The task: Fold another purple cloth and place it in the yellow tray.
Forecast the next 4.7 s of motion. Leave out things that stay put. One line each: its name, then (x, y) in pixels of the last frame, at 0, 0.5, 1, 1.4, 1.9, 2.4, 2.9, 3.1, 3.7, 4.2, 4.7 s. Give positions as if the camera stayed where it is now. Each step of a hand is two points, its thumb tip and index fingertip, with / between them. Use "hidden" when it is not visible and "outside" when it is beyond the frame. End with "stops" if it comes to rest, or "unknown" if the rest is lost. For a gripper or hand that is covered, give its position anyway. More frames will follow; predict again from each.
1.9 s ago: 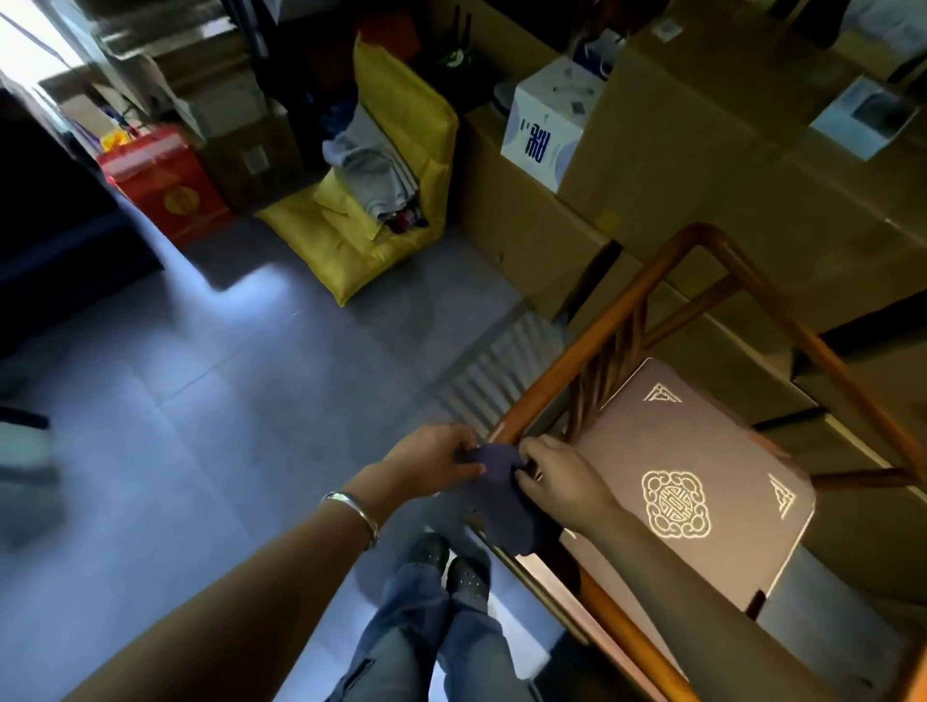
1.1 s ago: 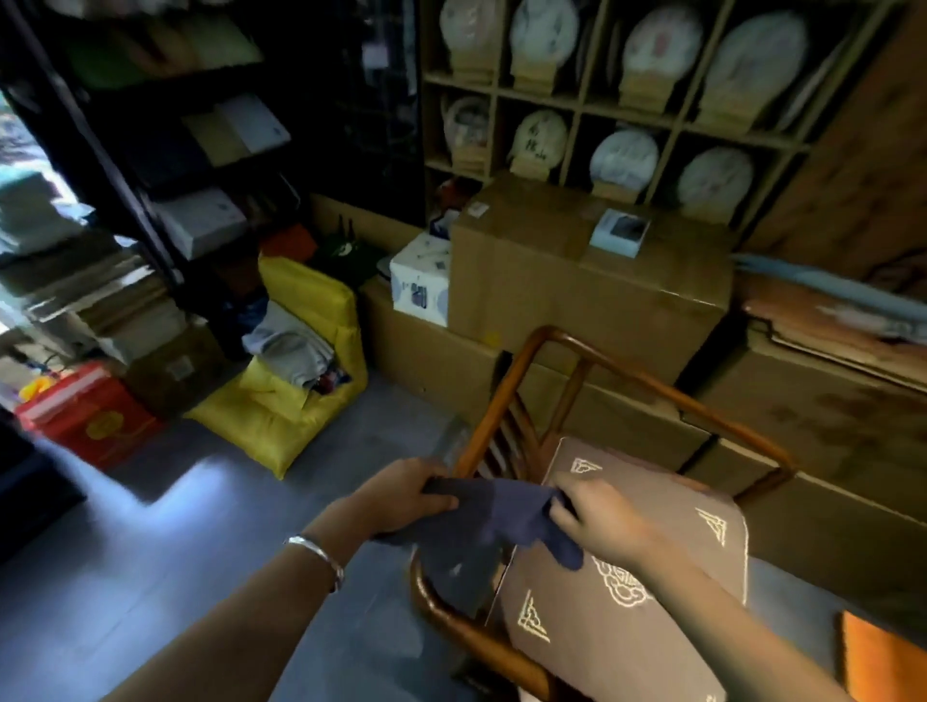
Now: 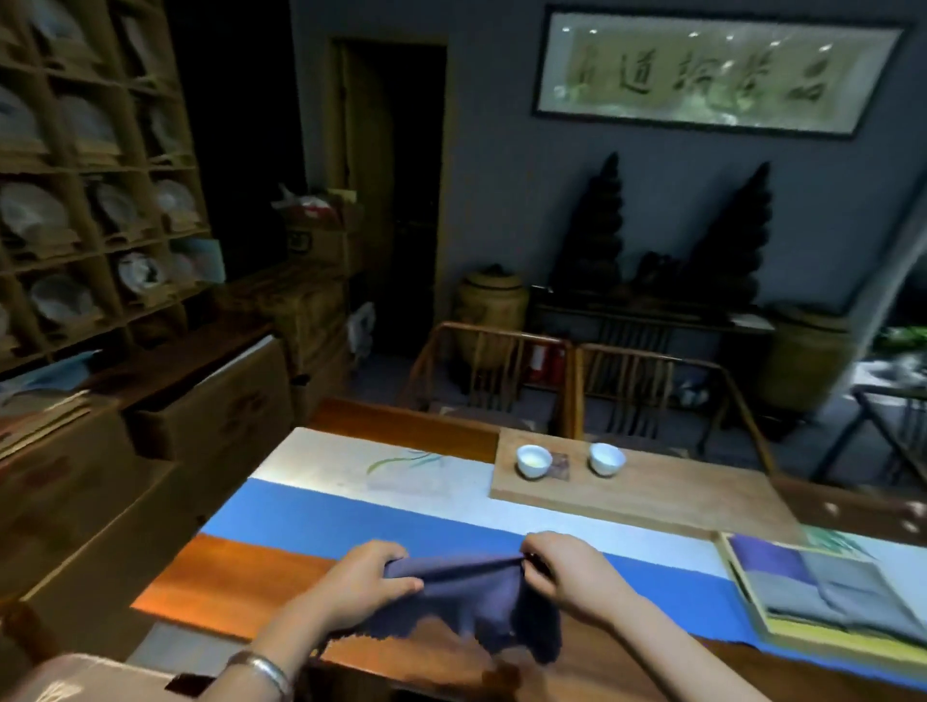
purple cloth with scalloped edges: (461, 596) (664, 550) (659, 495) (643, 494) (619, 557) (628, 558) (640, 564) (637, 568) (651, 541) (637, 474) (632, 477)
left hand: (419, 580)/(391, 584) (635, 524)/(613, 528) (633, 476)/(617, 479) (624, 481)/(606, 482) (570, 524)/(572, 522) (619, 561)/(604, 546) (620, 570)/(614, 559) (612, 561)/(614, 557) (593, 507)/(595, 513) (580, 433)/(579, 440) (572, 447)/(569, 453)
right hand: (526, 558)/(527, 558) (730, 534)/(730, 540) (719, 487)/(723, 496) (696, 493)/(697, 501) (676, 551)/(675, 552) (673, 588)/(674, 561) (680, 568)/(683, 564) (690, 582)/(685, 575) (705, 535)/(721, 544) (700, 469)/(732, 477) (717, 493)/(716, 495)

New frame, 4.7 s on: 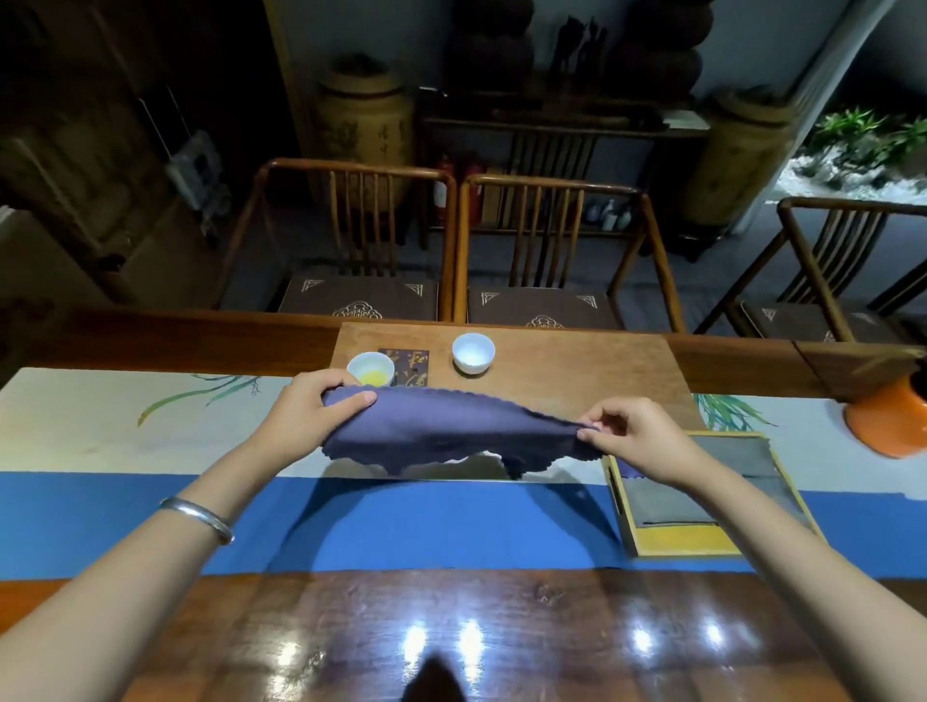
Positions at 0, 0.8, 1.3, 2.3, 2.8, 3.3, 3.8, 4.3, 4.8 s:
purple cloth with scalloped edges: (461, 428) (444, 559) (430, 557) (435, 521) (438, 543) (449, 552) stops
left hand: (370, 394)/(367, 402) (349, 556)/(340, 562) (341, 533)/(328, 541) (342, 494)/(330, 511) (329, 515)/(317, 539) (348, 516)/(345, 518) (356, 506)/(353, 509) stops
right hand: (582, 434)/(580, 436) (543, 531)/(551, 535) (515, 501)/(527, 503) (536, 487)/(546, 490) (554, 519)/(565, 522) (548, 510)/(550, 504) (538, 520)/(546, 503) (555, 507)/(557, 497) (540, 509)/(548, 515)

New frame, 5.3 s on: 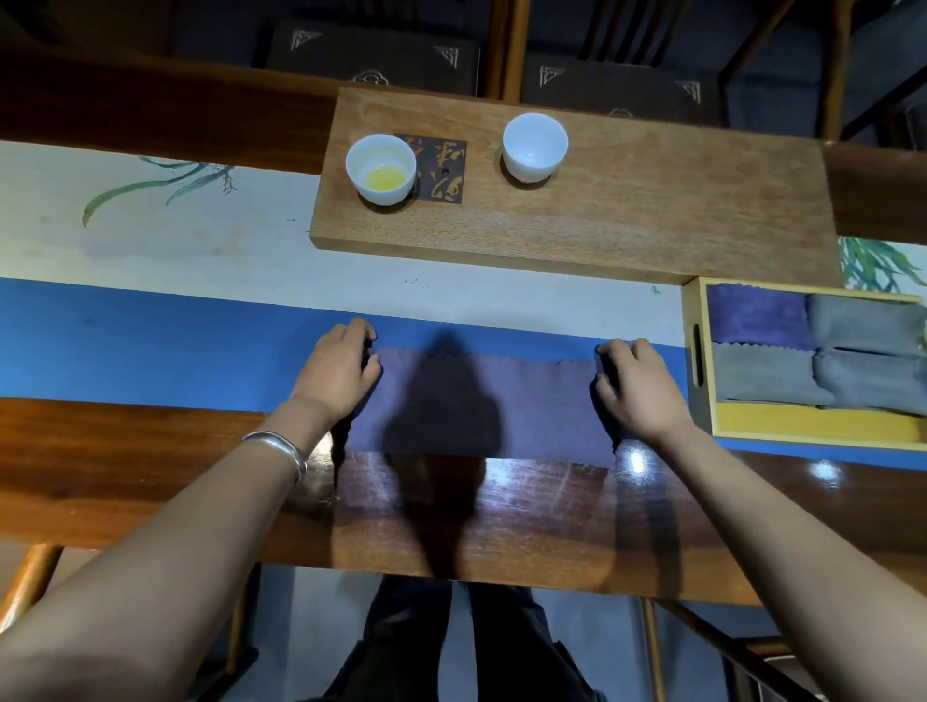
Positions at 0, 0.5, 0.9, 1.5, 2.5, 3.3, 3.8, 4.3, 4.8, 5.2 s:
purple cloth with scalloped edges: (481, 407) (482, 385) (497, 348) (470, 393) (478, 409) (478, 419) (482, 416) (477, 416) (503, 419) (562, 433)
left hand: (371, 356)/(367, 344) (367, 326)/(369, 318) (341, 328)/(351, 314) (342, 339)/(348, 329) (345, 448)/(347, 438) (336, 383)/(338, 394) (351, 375)/(335, 380) (364, 393)/(344, 382) (458, 388)/(448, 365) (543, 423)/(544, 395)
right hand: (606, 373)/(608, 361) (621, 348)/(614, 342) (671, 368)/(671, 376) (611, 364)/(620, 361) (610, 469)/(608, 451) (616, 414)/(621, 431) (623, 412)/(631, 423) (501, 415)/(499, 407) (506, 413)/(498, 410) (553, 446)/(568, 452)

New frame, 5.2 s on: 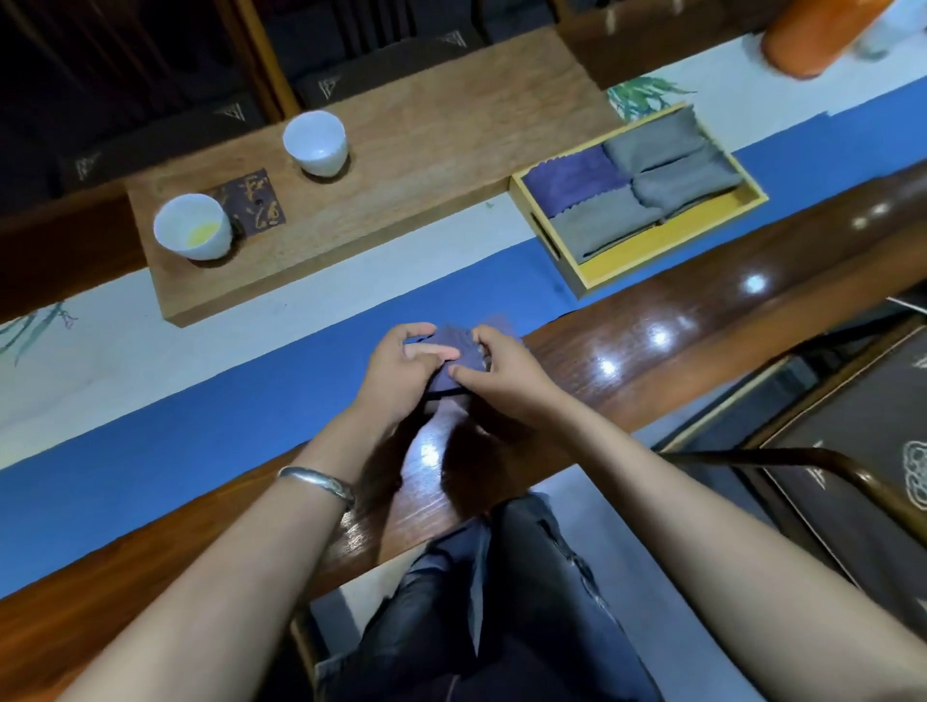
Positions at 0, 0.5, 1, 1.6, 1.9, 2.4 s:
purple cloth with scalloped edges: (461, 353) (461, 351) (459, 341) (613, 227) (650, 178) (639, 184)
left hand: (442, 354)/(433, 332) (415, 362)/(385, 364) (431, 348)/(435, 349) (564, 237)/(569, 231) (605, 186)/(609, 194) (601, 201)/(596, 217)
right hand: (456, 366)/(473, 364) (507, 334)/(530, 344) (489, 329)/(510, 344) (650, 227)/(638, 220) (691, 169)/(682, 166) (674, 172)/(686, 145)

